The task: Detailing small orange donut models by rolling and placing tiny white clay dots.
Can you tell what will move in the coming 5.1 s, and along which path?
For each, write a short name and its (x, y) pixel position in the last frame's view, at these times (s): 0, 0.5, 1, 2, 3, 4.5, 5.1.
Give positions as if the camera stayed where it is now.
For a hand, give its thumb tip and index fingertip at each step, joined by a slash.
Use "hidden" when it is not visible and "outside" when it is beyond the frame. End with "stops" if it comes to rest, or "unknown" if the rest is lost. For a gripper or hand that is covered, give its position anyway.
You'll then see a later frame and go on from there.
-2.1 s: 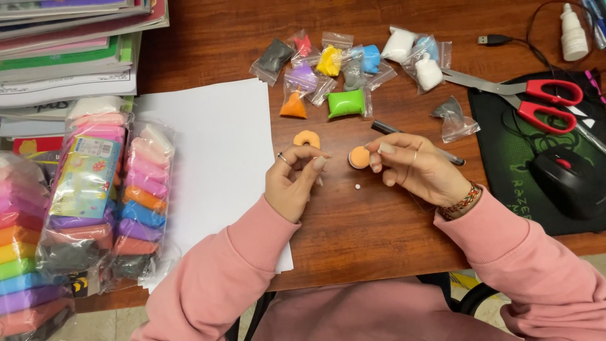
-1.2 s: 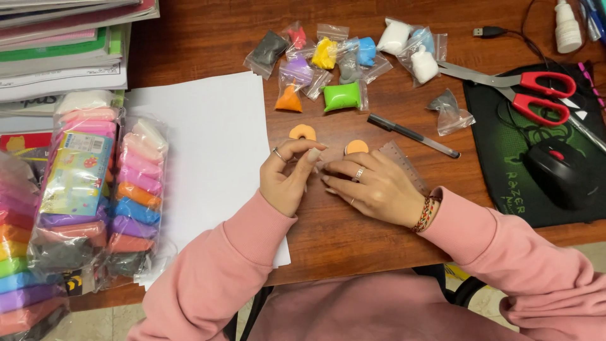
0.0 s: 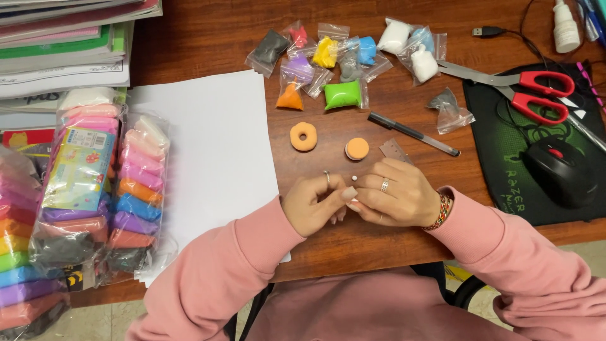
small irregular white clay lump: hidden hidden hidden (354, 186) (326, 173) hidden hidden
left hand: (353, 187)/(351, 200) (351, 188)/(354, 204) (348, 185)/(349, 196) (344, 179)/(347, 200) (322, 163)/(323, 180) (292, 123)/(354, 105) (277, 124)/(339, 98)
right hand: (350, 203)/(356, 197) (354, 203)/(360, 191) (357, 180)/(353, 193) (352, 186)/(348, 181) (369, 153)/(362, 160) (337, 186)/(328, 164) (338, 200)/(315, 173)

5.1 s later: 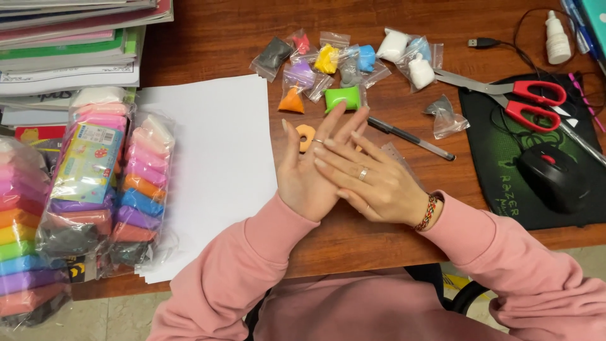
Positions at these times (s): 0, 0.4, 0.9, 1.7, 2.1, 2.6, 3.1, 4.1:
right hand: (339, 197)/(317, 171) (345, 192)/(325, 167) (335, 202)/(313, 178) (341, 214)/(321, 181) (336, 222)/(319, 181) (344, 213)/(327, 171) (334, 220)/(317, 179) (339, 206)/(324, 168)

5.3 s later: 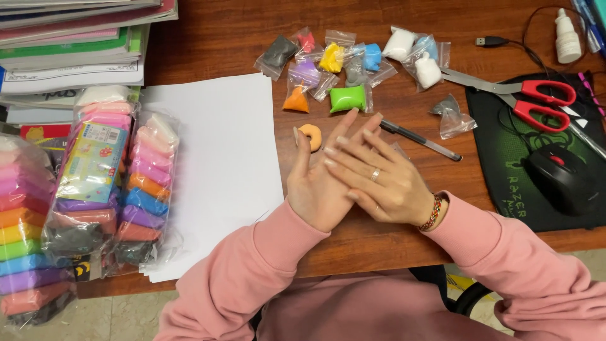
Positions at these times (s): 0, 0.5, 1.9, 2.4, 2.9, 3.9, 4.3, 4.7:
right hand: (347, 197)/(328, 170) (353, 215)/(329, 190) (358, 196)/(334, 170) (350, 206)/(324, 181) (357, 207)/(329, 181) (346, 207)/(330, 179) (339, 215)/(324, 187) (346, 211)/(329, 177)

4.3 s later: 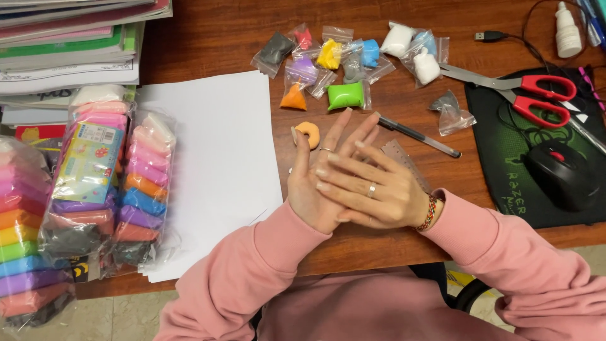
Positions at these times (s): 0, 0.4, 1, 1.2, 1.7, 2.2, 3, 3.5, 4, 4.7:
tiny white clay ball: hidden hidden (332, 172) hidden hidden hidden hidden (332, 177) (358, 158) (387, 137)
left hand: (295, 128)/(349, 110) (294, 128)/(347, 108) (295, 129)/(346, 108) (294, 129)/(346, 110) (313, 138)/(368, 120) (294, 129)/(349, 108) (290, 128)/(346, 107) (292, 128)/(346, 106) (302, 139)/(353, 117) (280, 127)/(329, 104)
right hand: (340, 215)/(324, 187) (346, 211)/(330, 177) (346, 208)/(328, 168) (341, 220)/(322, 185) (339, 184)/(335, 173) (346, 204)/(328, 174) (341, 230)/(321, 188) (348, 208)/(332, 172) (353, 168)/(352, 155) (393, 127)/(376, 137)

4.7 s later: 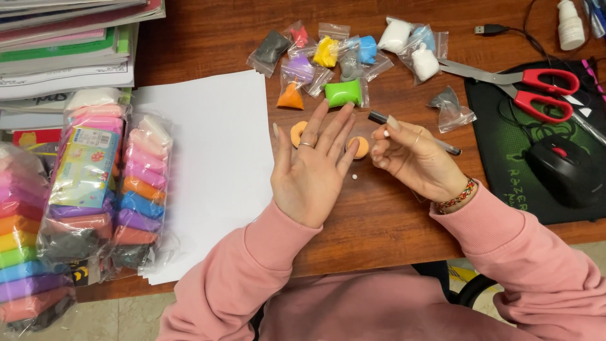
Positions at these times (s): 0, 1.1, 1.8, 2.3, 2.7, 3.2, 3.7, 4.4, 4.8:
tiny white clay ball: (386, 134) hidden hidden hidden (334, 178) hidden hidden (377, 173) (382, 176)
left hand: (276, 126)/(327, 101) (283, 127)/(338, 102) (280, 123)/(334, 100) (287, 125)/(341, 103) (304, 131)/(350, 113) (272, 121)/(321, 94) (256, 141)/(269, 117) (247, 141)/(257, 120) (306, 177)/(267, 188)
right hand: (392, 123)/(375, 134) (344, 200)/(322, 171) (348, 201)/(325, 179) (340, 201)/(317, 176) (333, 182)/(328, 168) (395, 123)/(387, 129) (376, 172)/(371, 164) (373, 171)/(373, 162) (404, 154)/(401, 149)

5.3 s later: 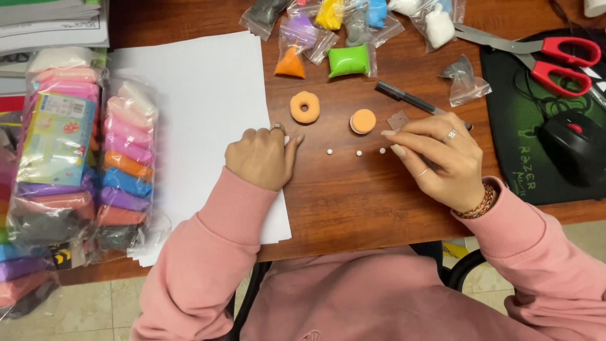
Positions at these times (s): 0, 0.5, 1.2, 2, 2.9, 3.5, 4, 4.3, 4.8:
small irregular white clay lump: (286, 140) (355, 158) (357, 152) (360, 145) hidden hidden (363, 147) (345, 138) hidden
left hand: (298, 139)/(275, 147) (350, 139)/(349, 164) (361, 145)/(367, 169) (355, 135)/(359, 156) (358, 144)/(355, 155) (358, 145)/(355, 155) (362, 151)/(357, 160) (339, 138)/(336, 152) (291, 140)/(281, 145)
right hand: (396, 142)/(389, 137) (349, 174)/(364, 154) (361, 164)/(379, 161) (365, 137)/(363, 150) (363, 136)/(359, 154) (363, 135)/(360, 154) (364, 142)/(361, 160) (384, 108)/(376, 124) (372, 113)/(359, 101)

